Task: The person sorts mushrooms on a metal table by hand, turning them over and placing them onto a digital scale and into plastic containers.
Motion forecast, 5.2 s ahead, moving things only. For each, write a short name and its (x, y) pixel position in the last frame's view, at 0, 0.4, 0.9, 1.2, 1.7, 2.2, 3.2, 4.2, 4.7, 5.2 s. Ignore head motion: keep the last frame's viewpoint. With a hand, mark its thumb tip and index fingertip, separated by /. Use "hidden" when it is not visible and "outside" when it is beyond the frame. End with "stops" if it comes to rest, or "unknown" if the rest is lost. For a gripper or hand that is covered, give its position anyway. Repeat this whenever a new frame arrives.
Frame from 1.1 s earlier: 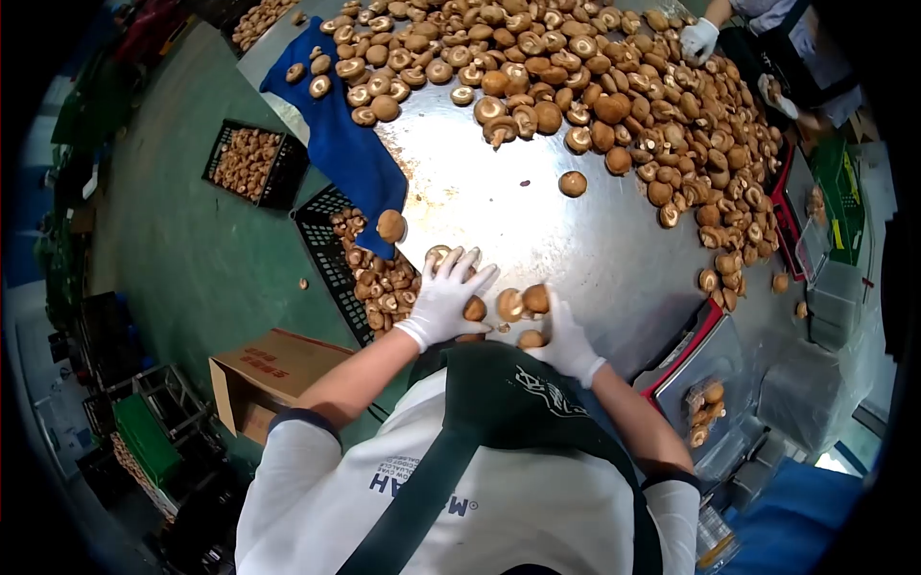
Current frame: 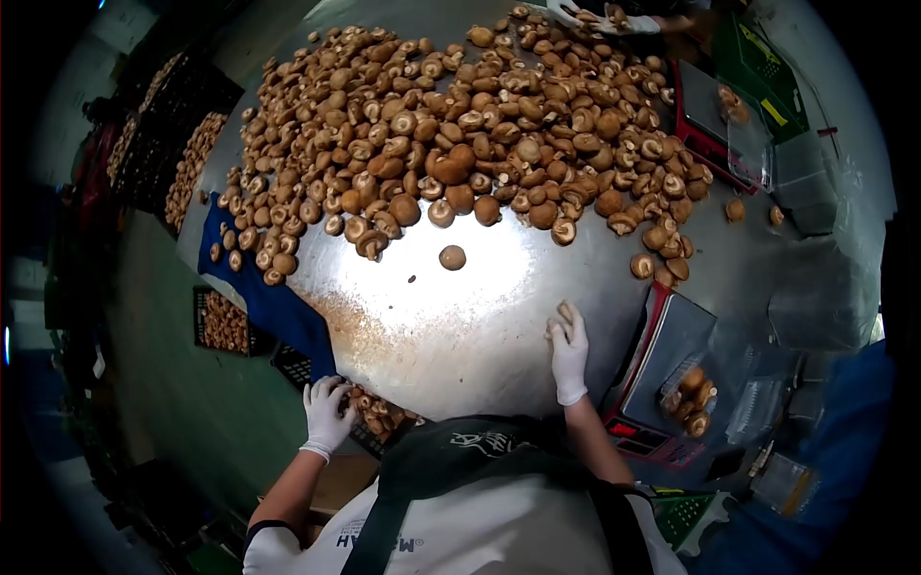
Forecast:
heap of shiitake mushrooms: (492, 158) (492, 158) (522, 160) (512, 177) (497, 210) (508, 260) (496, 284) stops
large brown shiitake mushroom: hidden hidden hidden hidden hidden hidden hidden (464, 243) (426, 272) (419, 223)
round tan shiitake mushroom: hidden hidden hidden hidden hidden hidden hidden (556, 260) (568, 302) (601, 306)
left hand: (353, 406)/(349, 389) (452, 191)/(442, 154) (503, 69)/(483, 58) (503, 74)/(502, 73) (499, 122)/(500, 115) (494, 208)/(491, 169) (457, 333)/(430, 293) (458, 245)/(449, 241) (439, 275)/(424, 247) (429, 235)/(416, 210)
right hand: (555, 324)/(565, 301) (630, 254)/(636, 253) (643, 167)/(621, 152) (607, 127)/(580, 120) (551, 148)/(531, 142) (546, 193)/(531, 183) (500, 378)/(531, 333) (556, 263)/(561, 256) (577, 300)/(569, 295) (629, 293)/(594, 288)

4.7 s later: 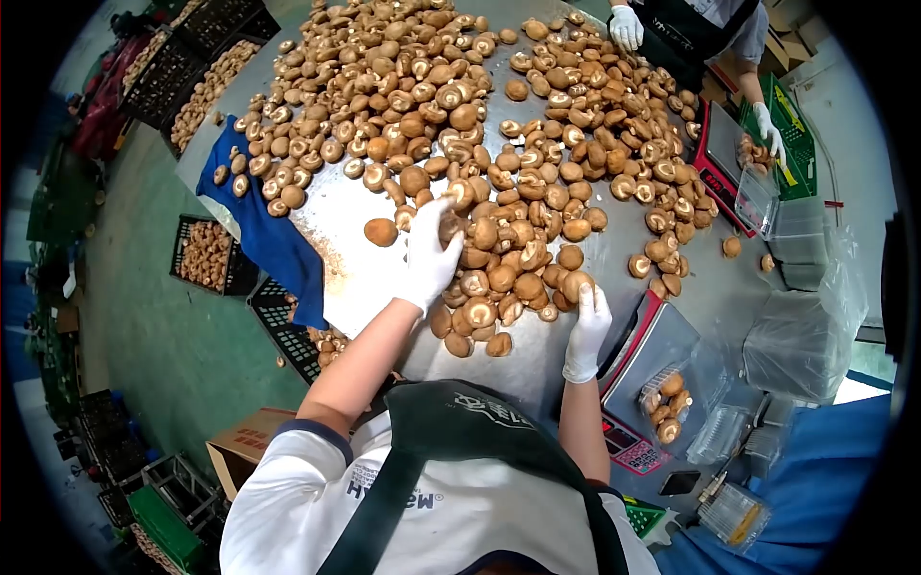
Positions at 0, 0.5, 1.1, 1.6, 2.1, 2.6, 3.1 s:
large brown shiitake mushroom: (449, 227) (449, 181) (494, 246) (364, 366) hidden hidden hidden
round tan shiitake mushroom: (577, 286) (606, 296) (590, 295) (530, 326) (480, 338) (493, 341) (493, 341)
broad brown shiitake mushroom: hidden hidden hidden hidden (533, 249) (517, 300) (505, 309)
left hand: (460, 233)/(453, 203) (456, 195)/(449, 168) (473, 260)/(487, 232) (364, 375)/(366, 349) (489, 332)/(505, 327) (515, 323)/(513, 280) (513, 326)/(497, 297)
right hand: (586, 286)/(576, 280) (633, 290)/(601, 279) (620, 288)/(586, 274) (541, 321)/(528, 316) (535, 259)/(537, 237) (532, 294)/(515, 304) (525, 311)/(517, 311)

